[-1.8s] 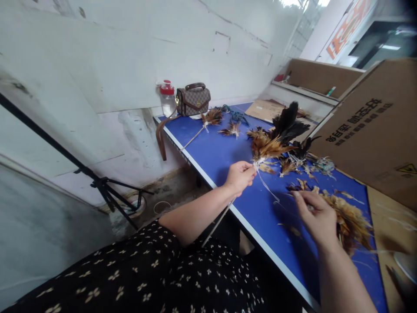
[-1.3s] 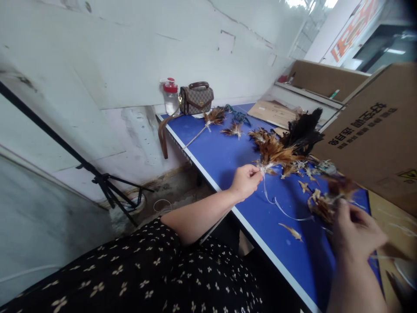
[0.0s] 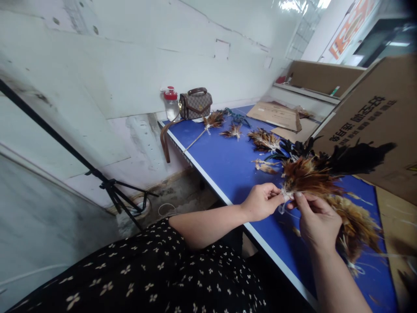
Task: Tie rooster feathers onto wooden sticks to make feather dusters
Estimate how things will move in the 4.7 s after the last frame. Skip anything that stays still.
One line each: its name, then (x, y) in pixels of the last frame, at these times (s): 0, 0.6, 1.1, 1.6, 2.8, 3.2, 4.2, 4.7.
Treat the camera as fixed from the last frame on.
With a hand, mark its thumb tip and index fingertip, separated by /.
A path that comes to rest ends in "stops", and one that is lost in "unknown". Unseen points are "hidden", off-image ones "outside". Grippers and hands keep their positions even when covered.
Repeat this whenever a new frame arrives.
feather duster with brown and black feathers on a wooden stick: (302, 181) (300, 181) (301, 181) (305, 190) (252, 149) (249, 149) (263, 162) (266, 166)
white binding string: (283, 207) (280, 208) (279, 206) (276, 212) (266, 193) (266, 193) (266, 202) (264, 204)
left hand: (294, 198)/(282, 199) (293, 199)/(285, 200) (294, 197)/(279, 200) (296, 207)/(274, 205) (249, 165)/(242, 169) (246, 165)/(239, 169) (257, 174)/(251, 179) (260, 177)/(252, 182)
right hand: (296, 192)/(295, 196) (294, 193)/(292, 197) (292, 198)/(290, 199) (295, 201)/(291, 199) (300, 196)/(309, 189) (293, 181)/(293, 180) (259, 170)/(263, 183) (259, 175)/(265, 185)

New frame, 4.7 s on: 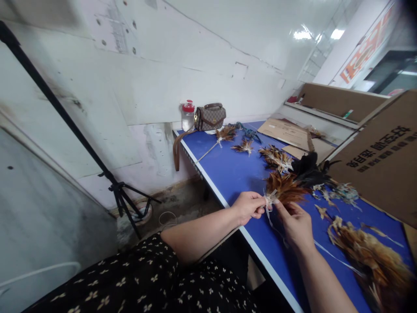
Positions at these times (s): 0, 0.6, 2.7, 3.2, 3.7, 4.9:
feather duster with brown and black feathers on a wooden stick: (281, 190) (280, 189) (287, 199) (285, 200) (278, 190) (294, 207)
white binding string: (278, 231) (271, 219) (318, 245) (318, 245) (317, 247) hidden
left hand: (275, 201)/(265, 205) (274, 202)/(266, 205) (278, 213)/(269, 214) (271, 217)/(266, 214) (266, 204)/(261, 205) (277, 219)/(269, 220)

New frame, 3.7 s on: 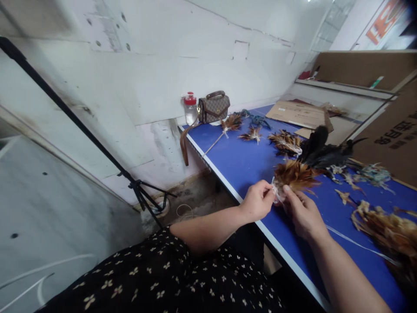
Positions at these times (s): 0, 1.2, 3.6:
feather duster with brown and black feathers on a wooden stick: (292, 177) (310, 193) (356, 261)
white binding string: (340, 235) hidden (339, 225)
left hand: (280, 193)/(273, 194) (292, 207)/(283, 208) (328, 238)/(325, 230)

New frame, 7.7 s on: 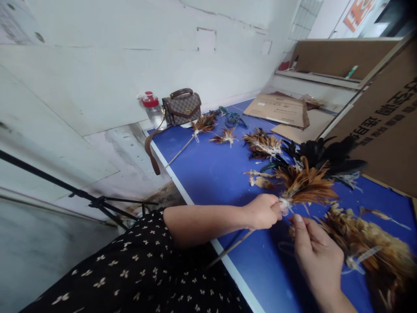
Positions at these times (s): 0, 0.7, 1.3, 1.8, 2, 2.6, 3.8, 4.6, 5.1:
feather duster with brown and black feathers on a wooden stick: (302, 189) (304, 187) (321, 203) (329, 209) (328, 208) (315, 201) (308, 198) (310, 203) (309, 203)
white binding string: (285, 248) (287, 249) (286, 256) (290, 261) (290, 258) (288, 253) (284, 252) (284, 250) (283, 249)
left hand: (287, 207)/(282, 215) (294, 201)/(286, 211) (300, 221)/(293, 227) (298, 226)/(286, 231) (301, 220)/(292, 233) (304, 222)/(291, 212) (294, 213)/(283, 212) (292, 213)/(287, 210) (293, 213)/(289, 211)
right hand: (293, 217)/(289, 225) (301, 219)/(296, 227) (294, 220)/(290, 223) (300, 228)/(299, 238) (300, 226)/(298, 232) (290, 220)/(287, 226) (285, 218)/(282, 224) (297, 213)/(304, 239) (296, 211)/(299, 237)

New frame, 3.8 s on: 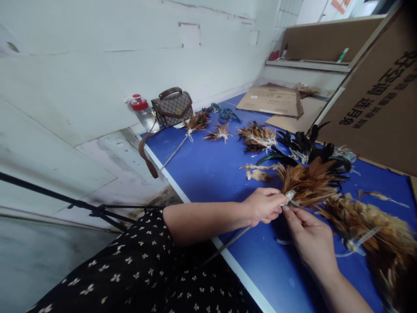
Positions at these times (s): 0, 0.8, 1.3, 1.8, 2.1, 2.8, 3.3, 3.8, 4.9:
white binding string: (284, 242) (284, 239) (283, 239) (283, 239) (283, 240) (289, 256) (290, 257) (289, 257) hidden
left hand: (291, 202)/(281, 202) (290, 203)/(285, 200) (291, 202)/(287, 201) (291, 203)/(288, 204) (294, 209)/(288, 203) (301, 205)/(286, 199) (302, 213)/(288, 206) (294, 211)/(285, 204) (291, 209)/(281, 204)
right hand: (283, 208)/(281, 214) (293, 201)/(303, 227) (292, 200)/(298, 225) (291, 202)/(299, 226) (291, 202)/(298, 224) (294, 209)/(291, 215) (293, 206)/(294, 220) (297, 204)/(300, 222) unknown

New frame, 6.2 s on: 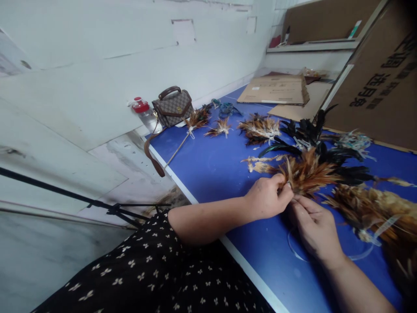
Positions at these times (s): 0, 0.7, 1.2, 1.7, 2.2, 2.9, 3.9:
feather duster with brown and black feathers on a wooden stick: (304, 176) (304, 177) (304, 177) (306, 179) (311, 170) (318, 168) (307, 181)
white binding string: (291, 248) (292, 249) (292, 249) (293, 249) (293, 248) hidden (300, 246)
left hand: (292, 191)/(284, 193) (295, 193)/(286, 192) (295, 191)/(284, 194) (297, 197)/(283, 193) (303, 190)/(286, 181) (301, 189)/(299, 198) (292, 200)/(290, 208)

